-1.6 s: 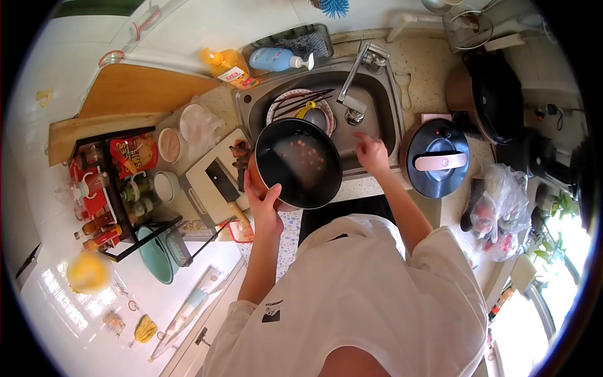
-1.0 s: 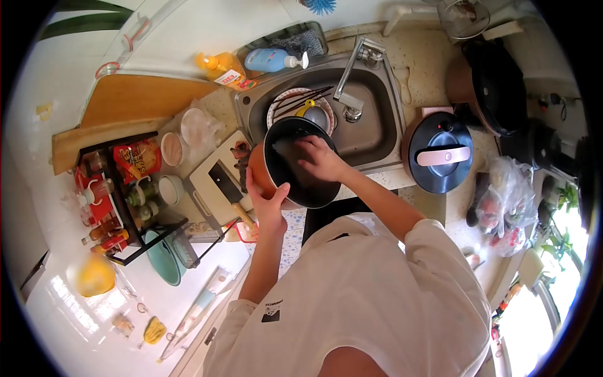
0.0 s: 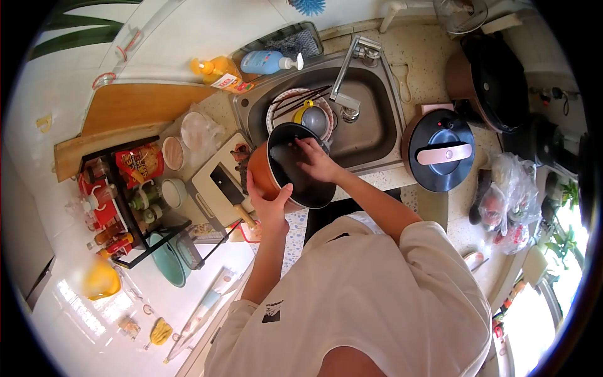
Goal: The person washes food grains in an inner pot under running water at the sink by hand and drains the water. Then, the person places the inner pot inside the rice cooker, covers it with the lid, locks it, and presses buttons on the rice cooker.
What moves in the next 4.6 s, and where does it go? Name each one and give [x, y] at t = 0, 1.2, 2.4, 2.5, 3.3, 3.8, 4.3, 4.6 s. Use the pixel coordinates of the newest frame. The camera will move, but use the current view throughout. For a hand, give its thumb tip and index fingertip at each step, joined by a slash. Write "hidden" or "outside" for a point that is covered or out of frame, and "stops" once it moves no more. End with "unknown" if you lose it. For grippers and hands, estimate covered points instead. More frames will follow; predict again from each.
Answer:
copper-colored inner pot with black interior: [293, 166] [293, 163] [297, 158] [298, 157] [307, 152] [311, 149] [313, 157] [310, 161]
left hand: [291, 186]/[253, 171] [298, 184]/[253, 167] [307, 182]/[255, 160] [308, 182]/[256, 159] [318, 180]/[269, 153] [322, 177]/[273, 148] [311, 181]/[269, 157] [284, 185]/[271, 162]

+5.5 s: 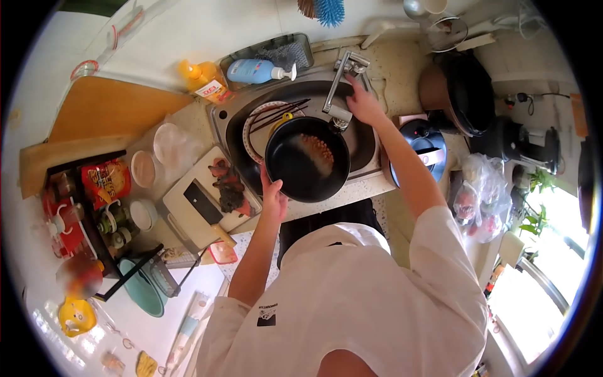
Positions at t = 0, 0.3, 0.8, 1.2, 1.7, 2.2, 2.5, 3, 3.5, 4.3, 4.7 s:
copper-colored inner pot with black interior: [307, 159] [311, 154] [316, 153] [321, 152] [321, 152] [319, 155] [312, 158] [309, 160] [309, 160] [314, 154] [321, 147]
left hand: [281, 184]/[270, 160] [290, 181]/[274, 160] [290, 177]/[281, 157] [290, 172]/[294, 159] [293, 173]/[282, 150] [292, 179]/[280, 154] [285, 182]/[277, 159] [282, 184]/[277, 165] [282, 182]/[277, 164] [288, 177]/[278, 155] [290, 160]/[291, 148]
right hand: [348, 100]/[350, 78] [337, 88]/[339, 66] [350, 134]/[347, 126] [354, 144]/[353, 129] [302, 156]/[303, 151] [293, 147]/[297, 146] [290, 143]/[295, 142] [296, 123]/[296, 119] [347, 141]/[352, 142] [347, 152]/[343, 142] [355, 148]/[352, 137]

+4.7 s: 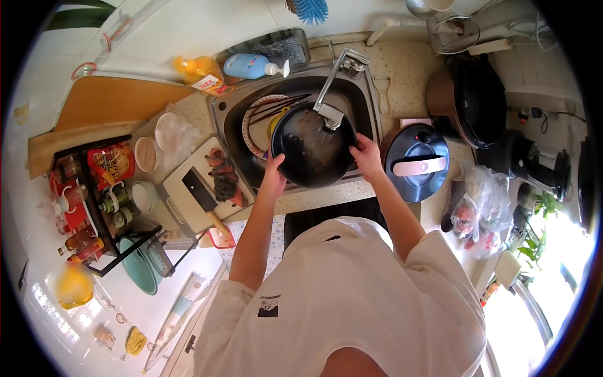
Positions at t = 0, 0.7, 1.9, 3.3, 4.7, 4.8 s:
left hand: [281, 156]/[285, 144] [285, 154]/[300, 153] [277, 167]/[276, 146] [281, 162]/[289, 152] [287, 153]/[296, 142] [290, 155]/[300, 142]
right hand: [350, 149]/[348, 136] [356, 147]/[357, 137] [346, 153]/[344, 141] [350, 152]/[349, 138] [357, 155]/[360, 143] [359, 156]/[364, 142]

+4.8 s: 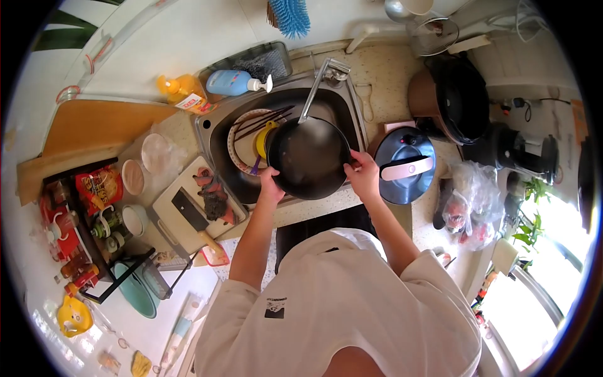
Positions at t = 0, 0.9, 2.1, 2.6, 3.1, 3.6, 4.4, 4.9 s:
copper-colored inner pot with black interior: [308, 157] [308, 155] [307, 157] [302, 157] [279, 169] [286, 189] [476, 145] [478, 102]
left hand: [278, 169]/[287, 156] [276, 168]/[285, 155] [276, 176]/[278, 160] [272, 177]/[274, 164] [245, 187]/[248, 166] [240, 192]/[250, 180] [474, 122]/[466, 121] [489, 79]/[466, 69]
right hand: [346, 165]/[350, 150] [347, 162]/[349, 149] [318, 94]/[312, 78] [317, 89]/[314, 72] [319, 158]/[315, 154] [337, 199]/[335, 188] [516, 179]/[513, 168] [511, 131]/[509, 124]

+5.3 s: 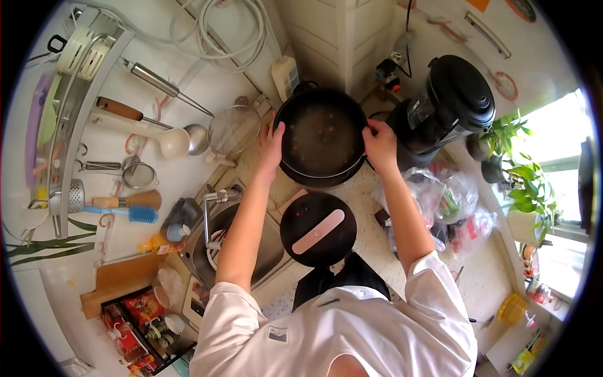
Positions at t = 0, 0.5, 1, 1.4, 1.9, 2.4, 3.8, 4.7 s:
black rice cooker lid with pink handle: [318, 230] [318, 230] [318, 230] [318, 230] [318, 230] [318, 230] [311, 144] [317, 135]
left hand: [280, 122]/[272, 113] [290, 132]/[271, 118] [292, 99]/[278, 97] [293, 98]/[279, 96] [294, 98]/[280, 96] [288, 102]/[275, 95] [276, 178]/[258, 162] [290, 165]/[272, 153]
right hand: [365, 127]/[364, 122] [365, 136]/[366, 130] [353, 232]/[351, 223] [354, 244]/[352, 235] [350, 248]/[348, 240] [346, 250]/[343, 236] [315, 154]/[301, 139] [319, 144]/[309, 123]

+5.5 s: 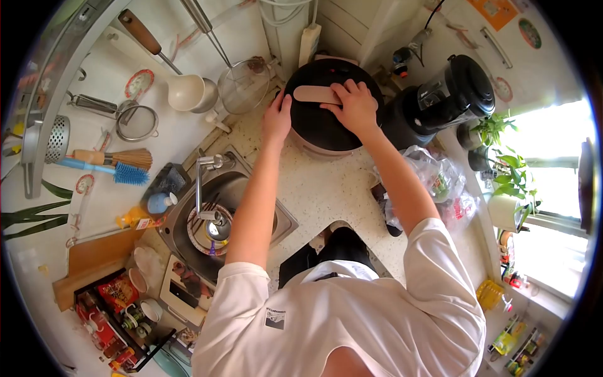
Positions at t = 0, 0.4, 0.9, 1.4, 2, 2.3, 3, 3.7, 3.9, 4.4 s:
black rice cooker lid with pink handle: [334, 103] [332, 105] [330, 105] [332, 124] stops
left hand: [287, 94]/[284, 87] [280, 101]/[276, 95] [313, 181]/[314, 175] [330, 192]/[331, 193] [319, 213]/[313, 198] stops
right hand: [325, 106]/[334, 90] [325, 105]/[335, 88] [324, 104]/[333, 88] [367, 148]/[368, 140] [314, 194]/[319, 185] [311, 189]/[317, 182] [323, 189]/[328, 183] [320, 186]/[325, 180] [320, 185]/[326, 179] [341, 209]/[346, 195]

